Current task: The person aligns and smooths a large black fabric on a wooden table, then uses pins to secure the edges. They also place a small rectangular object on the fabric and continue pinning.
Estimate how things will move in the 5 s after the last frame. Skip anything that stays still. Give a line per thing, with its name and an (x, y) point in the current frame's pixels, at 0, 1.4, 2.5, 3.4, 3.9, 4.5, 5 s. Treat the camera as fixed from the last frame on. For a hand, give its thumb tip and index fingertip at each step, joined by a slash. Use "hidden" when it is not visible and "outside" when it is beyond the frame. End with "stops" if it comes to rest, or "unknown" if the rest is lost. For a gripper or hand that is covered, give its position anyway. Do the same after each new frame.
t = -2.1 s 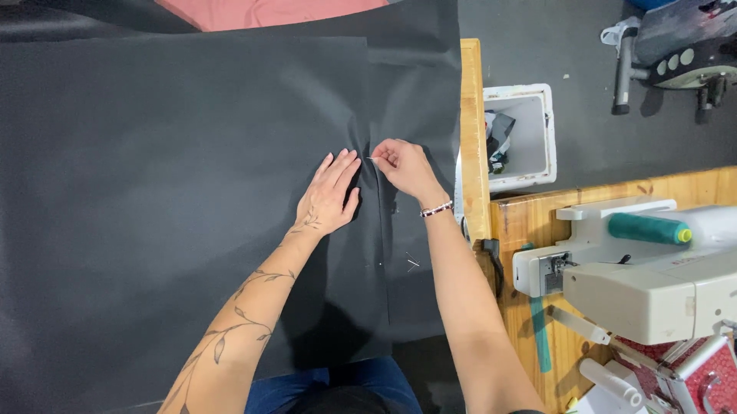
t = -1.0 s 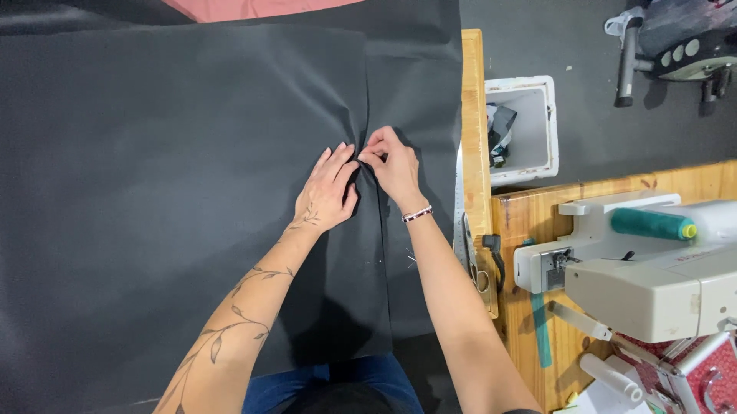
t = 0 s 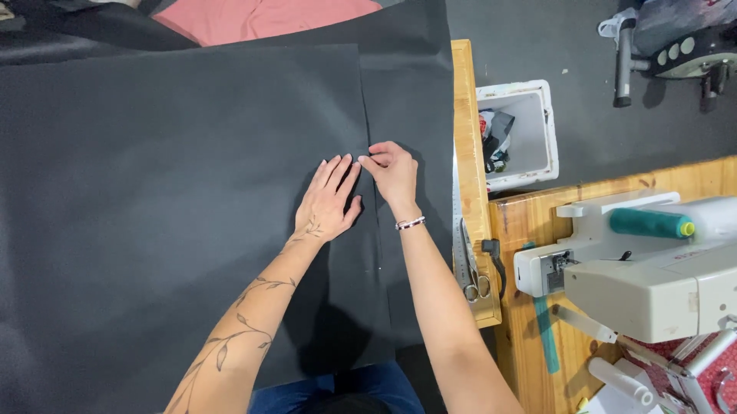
black fabric panel: (173, 219) (188, 262) (152, 297) (155, 301) (157, 297) (176, 267) (213, 253)
sewing pin: hidden hidden (319, 357) (317, 364) (316, 369) (297, 374) hidden
left hand: (357, 196)/(359, 163) (344, 370)/(341, 359) (301, 384)/(298, 385) (308, 381)/(305, 383) (306, 371)/(309, 382) (218, 381)/(217, 398) (195, 387)/(197, 386)
right hand: (363, 160)/(371, 152) (415, 281)/(415, 279) (321, 388)/(318, 382) (316, 393)/(316, 388) (311, 390)/(324, 376) (412, 277)/(420, 268) (420, 256)/(427, 254)

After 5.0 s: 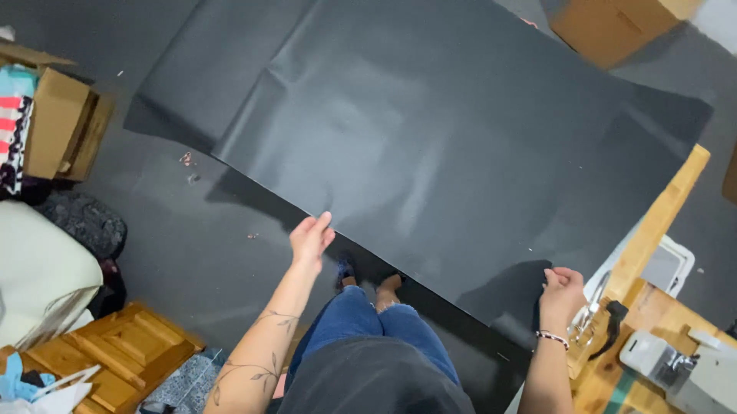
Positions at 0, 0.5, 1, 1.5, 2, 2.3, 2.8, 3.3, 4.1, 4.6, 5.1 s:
black fabric panel: (420, 144) (415, 138) (412, 140) (408, 139) (410, 140) (409, 133) (409, 125) (415, 119) stops
left hand: (328, 216)/(314, 222) (295, 204)/(289, 207) (290, 199)/(287, 202) (289, 200)/(286, 202) (285, 193)/(288, 197) (290, 193)/(292, 197) (270, 185)/(260, 188) (262, 190)/(241, 184) (447, 70)/(456, 37) outside (453, 26)/outside
right hand: (547, 271)/(555, 274) (505, 239)/(508, 237) (300, 204)/(301, 202) (297, 209)/(300, 207) (296, 204)/(298, 202) (291, 198)/(309, 195) (416, 228)/(424, 226) (444, 249)/(459, 236) (539, 104)/(576, 92) (546, 96)/(584, 95) (549, 101)/(591, 97)

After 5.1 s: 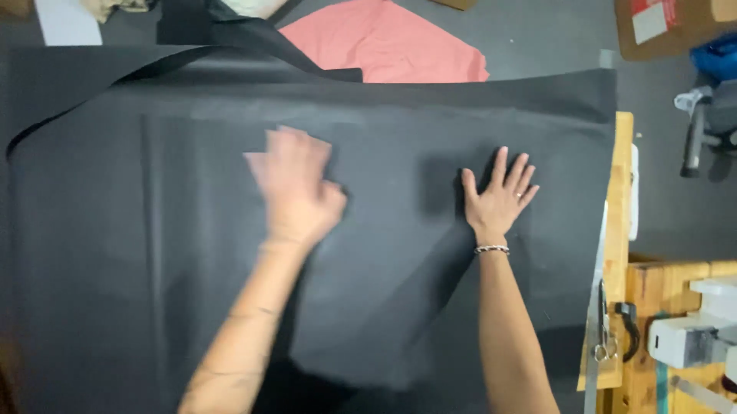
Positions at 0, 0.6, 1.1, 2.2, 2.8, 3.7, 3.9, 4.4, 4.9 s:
black fabric panel: (334, 253) (334, 253) (334, 253) (341, 273) (333, 265) (342, 263) (343, 265) (370, 257) (370, 257)
sewing pin: hidden hidden hidden (422, 130) (427, 138) (429, 134) (427, 137) (437, 138) (446, 140)
left hand: (328, 184)/(324, 149) (475, 196)/(480, 162) (476, 197)/(473, 158) (427, 156)/(416, 133) (406, 140)/(402, 129) (419, 135)/(425, 132) (418, 136)/(425, 137) (427, 147)/(436, 136) (485, 263)/(479, 221)
right hand: (465, 174)/(505, 151) (500, 180)/(519, 160) (547, 325)/(558, 319) (441, 142)/(439, 134) (443, 147)/(439, 141) (445, 139)/(444, 135) (445, 142)/(453, 128) (492, 152)/(495, 148) (535, 259)/(553, 250)

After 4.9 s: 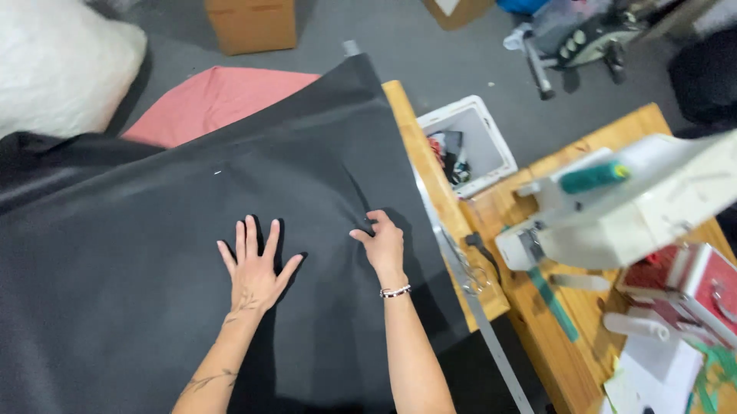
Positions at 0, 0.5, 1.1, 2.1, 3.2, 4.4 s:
clear plastic pin case base: (567, 281) (567, 281) (567, 281) (257, 313) (175, 345) (188, 354)
clear plastic pin case lid: (593, 283) (593, 283) (593, 283) (304, 302) (292, 303) (292, 303)
left hand: (301, 258)/(278, 224) (348, 281)/(325, 241) (424, 332)/(415, 296) (261, 340)/(245, 322) (157, 375)/(143, 359) (127, 253)/(110, 243)
right hand: (353, 233)/(369, 217) (427, 281)/(426, 273) (580, 287)/(616, 293) (307, 325)/(306, 298) (144, 355)/(138, 347) (242, 194)/(239, 181)

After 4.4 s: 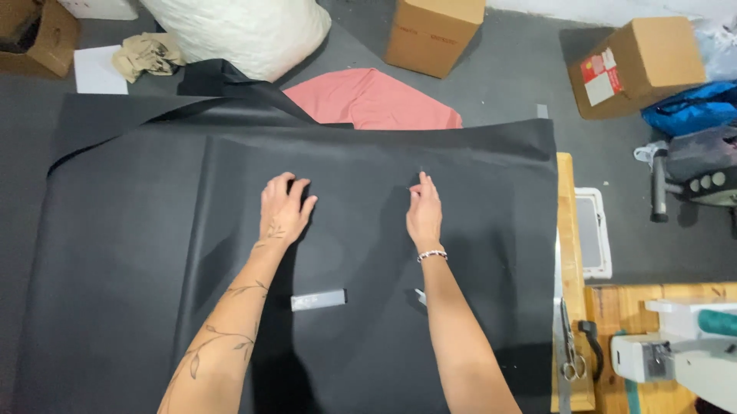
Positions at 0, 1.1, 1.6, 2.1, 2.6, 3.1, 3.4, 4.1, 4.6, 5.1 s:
clear plastic pin case base: (318, 300) (318, 300) (318, 300) (318, 300) (318, 300) (355, 305) (403, 320) (473, 351) (479, 359) (550, 324)
clear plastic pin case lid: (421, 297) (421, 297) (421, 297) (421, 297) (421, 297) (430, 296) (456, 322) (531, 360) (513, 361) (579, 335)
sewing pin: hidden (295, 160) (293, 159) (292, 157) (280, 154) (280, 154) (280, 154) hidden hidden hidden
left hand: (314, 198)/(306, 184) (285, 161)/(282, 153) (279, 152)/(282, 152) (281, 156)/(286, 155) (290, 198)/(285, 183) (354, 316)/(355, 298) (406, 336)/(405, 315) (491, 390)/(487, 335) (507, 401)/(494, 339) (320, 369)/(296, 336)
right hand: (416, 193)/(417, 181) (301, 163)/(297, 157) (294, 161)/(292, 158) (291, 160)/(292, 152) (333, 196)/(335, 187) (422, 308)/(437, 290) (449, 338)/(459, 316) (530, 376)/(540, 352) (506, 383)/(511, 356) (566, 337)/(602, 341)

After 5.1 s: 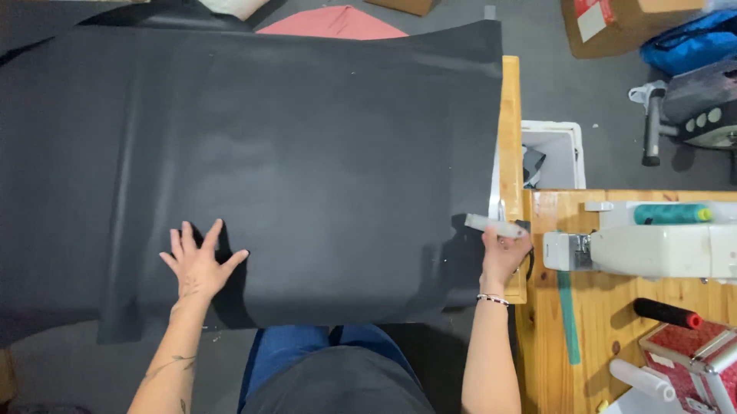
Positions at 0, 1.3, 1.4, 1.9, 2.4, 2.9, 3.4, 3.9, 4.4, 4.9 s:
black fabric panel: (288, 190) (280, 194) (290, 199) (317, 189) (333, 181) (333, 181) (333, 182) (327, 188) (308, 210) (299, 224)
left hand: (243, 253)/(219, 222) (110, 231)/(101, 217) (162, 236)/(162, 209) (291, 247)/(291, 221) (267, 182)/(253, 178) (263, 168)/(257, 179) (268, 164)/(261, 174) (250, 164)/(255, 171) (188, 188)/(186, 184) (199, 163)/(174, 111)
right hand: (489, 228)/(525, 232) (235, 289)/(254, 257) (232, 265)/(251, 245) (377, 209)/(395, 203) (401, 188)/(413, 183) (401, 172)/(415, 175) (400, 179)/(418, 178) (401, 186)/(408, 194) (400, 228)/(405, 212) (378, 222)/(419, 190)

